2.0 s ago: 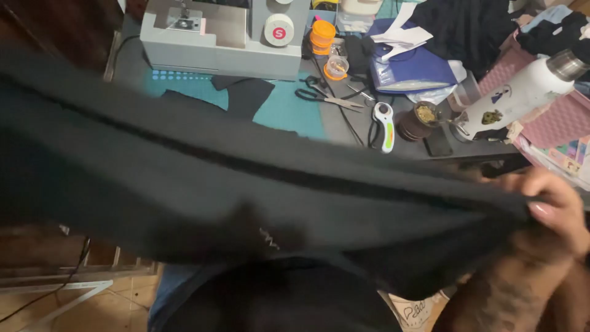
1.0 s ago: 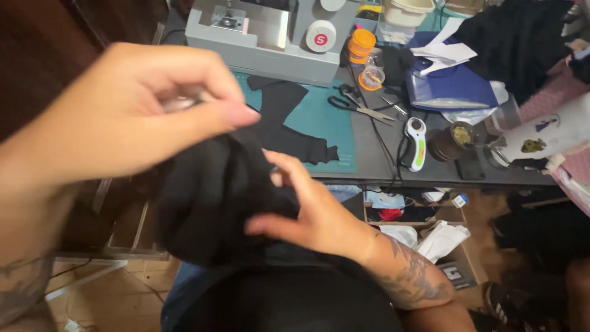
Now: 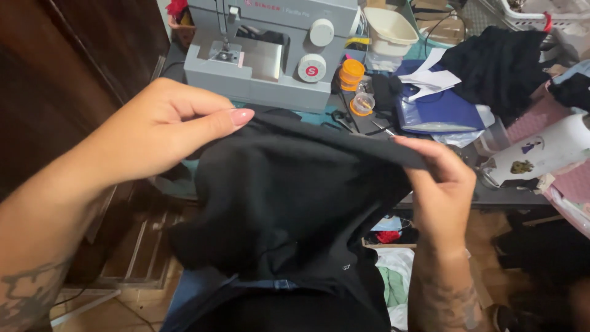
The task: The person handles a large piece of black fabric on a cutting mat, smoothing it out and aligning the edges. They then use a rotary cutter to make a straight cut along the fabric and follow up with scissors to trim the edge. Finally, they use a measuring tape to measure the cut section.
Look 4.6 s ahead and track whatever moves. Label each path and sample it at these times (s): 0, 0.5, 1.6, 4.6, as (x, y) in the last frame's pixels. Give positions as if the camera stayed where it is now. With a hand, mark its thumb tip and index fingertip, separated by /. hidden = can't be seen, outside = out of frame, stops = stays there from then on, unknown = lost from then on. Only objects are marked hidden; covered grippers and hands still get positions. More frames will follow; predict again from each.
large black fabric piece: (290, 203) (315, 184) (281, 250) (317, 196)
left hand: (249, 115)/(181, 131) (194, 95)/(185, 108) (309, 98)/(288, 115) (203, 204)/(207, 188)
right hand: (403, 156)/(399, 141) (497, 144)/(490, 142) (365, 244)/(363, 243) (311, 54)/(326, 99)

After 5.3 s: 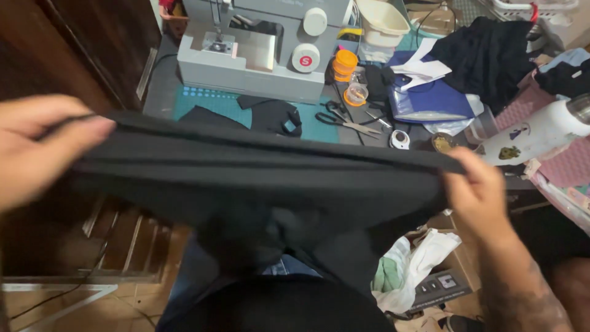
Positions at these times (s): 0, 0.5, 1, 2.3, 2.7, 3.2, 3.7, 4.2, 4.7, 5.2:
large black fabric piece: (281, 198) (279, 214) (214, 250) (261, 246) (267, 222) (266, 219) (271, 214) (265, 217) (259, 234) (258, 230)
bunch of black fabric offcuts: (258, 118) (258, 118) (258, 118) (258, 118) (258, 118) (258, 118) (258, 118) (258, 118) (258, 118) (255, 135)
left hand: (98, 122)/(87, 140) (75, 166)/(68, 176) unknown
right hand: (448, 164)/(439, 164) (490, 220)/(476, 210) (414, 205)/(397, 178) (399, 219)/(394, 208) (349, 164)/(349, 169) (338, 163)/(339, 145) (312, 165)/(305, 156) (318, 162)/(316, 162) (312, 192)/(310, 188) (287, 190)/(284, 182)

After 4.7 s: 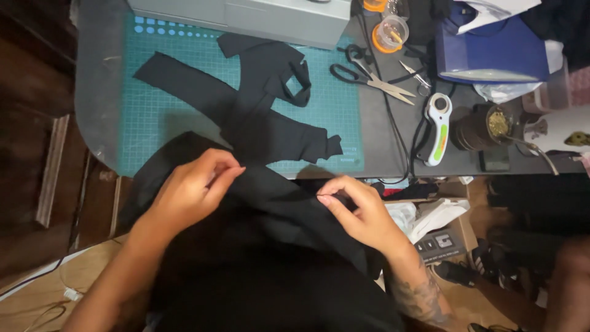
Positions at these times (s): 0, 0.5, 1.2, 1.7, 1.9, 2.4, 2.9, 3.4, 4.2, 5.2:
large black fabric piece: (254, 226) (253, 220) (260, 215) (260, 215) (260, 215) (276, 204) (250, 201) (250, 178) (252, 173) (245, 170)
bunch of black fabric offcuts: (244, 111) (247, 100) (243, 107) (253, 1) (265, 8) outside stops
narrow black fabric strip: (296, 86) (296, 86) (305, 88) (322, 116) (322, 115) (444, 81) (587, 86) (352, 53) (329, 97) (287, 135)
left hand: (240, 172)/(236, 161) (258, 133)/(246, 110) (218, 87)/(219, 71) outside outside (224, 176)/(221, 156) (45, 85)/(56, 111) (187, 100)/(176, 91) (260, 100)/(258, 69) (295, 117)/(290, 111)
right hand: (322, 199)/(319, 193) (288, 190)/(285, 178) (314, 111)/(315, 104) (312, 138)/(317, 133) (317, 136)/(322, 131) (423, 99)/(429, 98) (539, 90)/(575, 98) (350, 61)/(354, 53) (336, 118)/(330, 98) (294, 159)/(303, 127)

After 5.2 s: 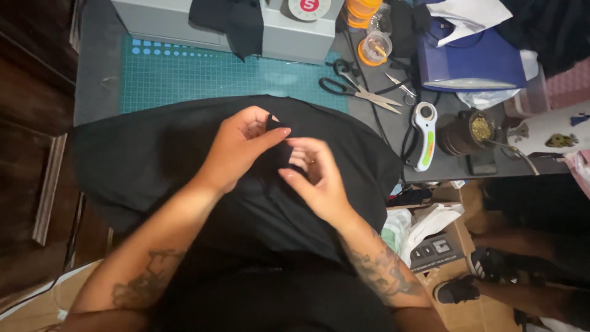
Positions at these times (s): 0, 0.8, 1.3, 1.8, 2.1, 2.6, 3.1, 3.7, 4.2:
narrow black fabric strip: (279, 148) (284, 165) (285, 143) (297, 143) (303, 157) (292, 140) (290, 136) stops
left hand: (286, 130)/(281, 124) (285, 129)/(272, 118) (284, 111)/(276, 104) (295, 113)/(284, 108) (299, 127)/(288, 119) (281, 105)/(276, 96) (283, 98)/(270, 95) (277, 96)/(269, 94) (274, 91)/(267, 86)
right hand: (286, 170)/(295, 139) (295, 136)/(297, 130) (295, 121)/(294, 110) (301, 126)/(301, 117) (311, 137)/(309, 134) (294, 109)/(302, 105) (296, 102)/(306, 104) (295, 102)/(305, 105) (299, 100)/(310, 100)

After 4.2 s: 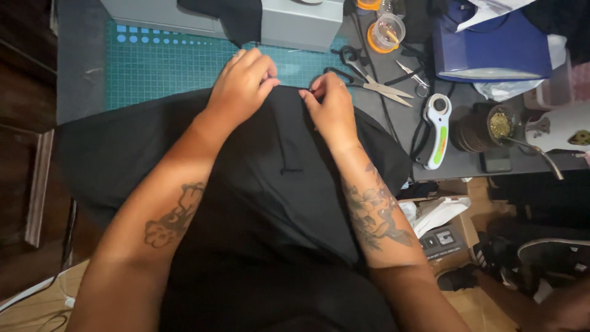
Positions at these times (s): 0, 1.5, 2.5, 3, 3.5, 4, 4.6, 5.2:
narrow black fabric strip: (291, 131) (291, 133) (333, 167) (298, 143) (322, 162) (304, 157) (302, 147) (304, 130)
left hand: (275, 82)/(268, 78) (287, 103)/(298, 95) (309, 187)/(308, 158) (293, 96)/(288, 83) (302, 131)/(301, 121) (228, 209)/(212, 162) (244, 130)/(240, 92) (243, 118)/(228, 91)
right hand: (303, 92)/(315, 92) (288, 182)/(292, 179) (363, 133)/(379, 127) (319, 194)/(325, 177) (312, 154)/(327, 131) (310, 129)/(315, 121) (322, 116)/(324, 112) (317, 98)/(320, 97)

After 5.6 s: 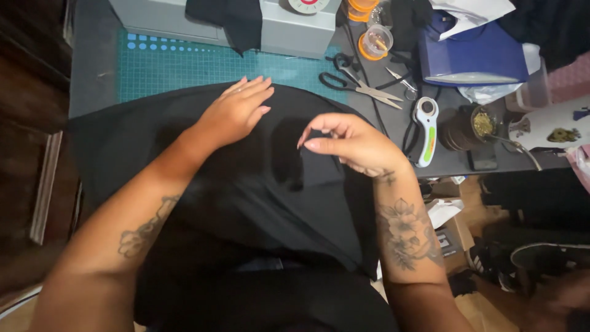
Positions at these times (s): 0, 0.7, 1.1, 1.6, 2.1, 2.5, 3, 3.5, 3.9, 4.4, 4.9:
large black fabric piece: (235, 175) (237, 170) (237, 170) (237, 170) (237, 170) (237, 170) (237, 170) (238, 171) (239, 164) (235, 166) (232, 163)
narrow black fabric strip: (297, 161) (282, 131) (284, 129) (287, 124) (288, 123) (287, 128) (293, 137) (285, 142) (281, 120) stops
left hand: (268, 110)/(274, 92) (266, 107)/(271, 90) (275, 98)/(269, 88) (273, 90)/(265, 87) (280, 96)/(277, 92) (289, 120)/(296, 99) (295, 133)/(301, 100) (286, 125)/(289, 90) (281, 115)/(283, 81) (289, 125)/(289, 86) (266, 112)/(259, 72)
right hand: (299, 142)/(298, 134) (279, 98)/(278, 88) (281, 101)/(281, 82) (309, 110)/(295, 102) (301, 107)/(297, 97) (302, 113)/(298, 99) (292, 190)/(279, 175) (286, 142)/(295, 108) (297, 110)/(307, 85) (292, 99)/(287, 81) (285, 101)/(286, 79)

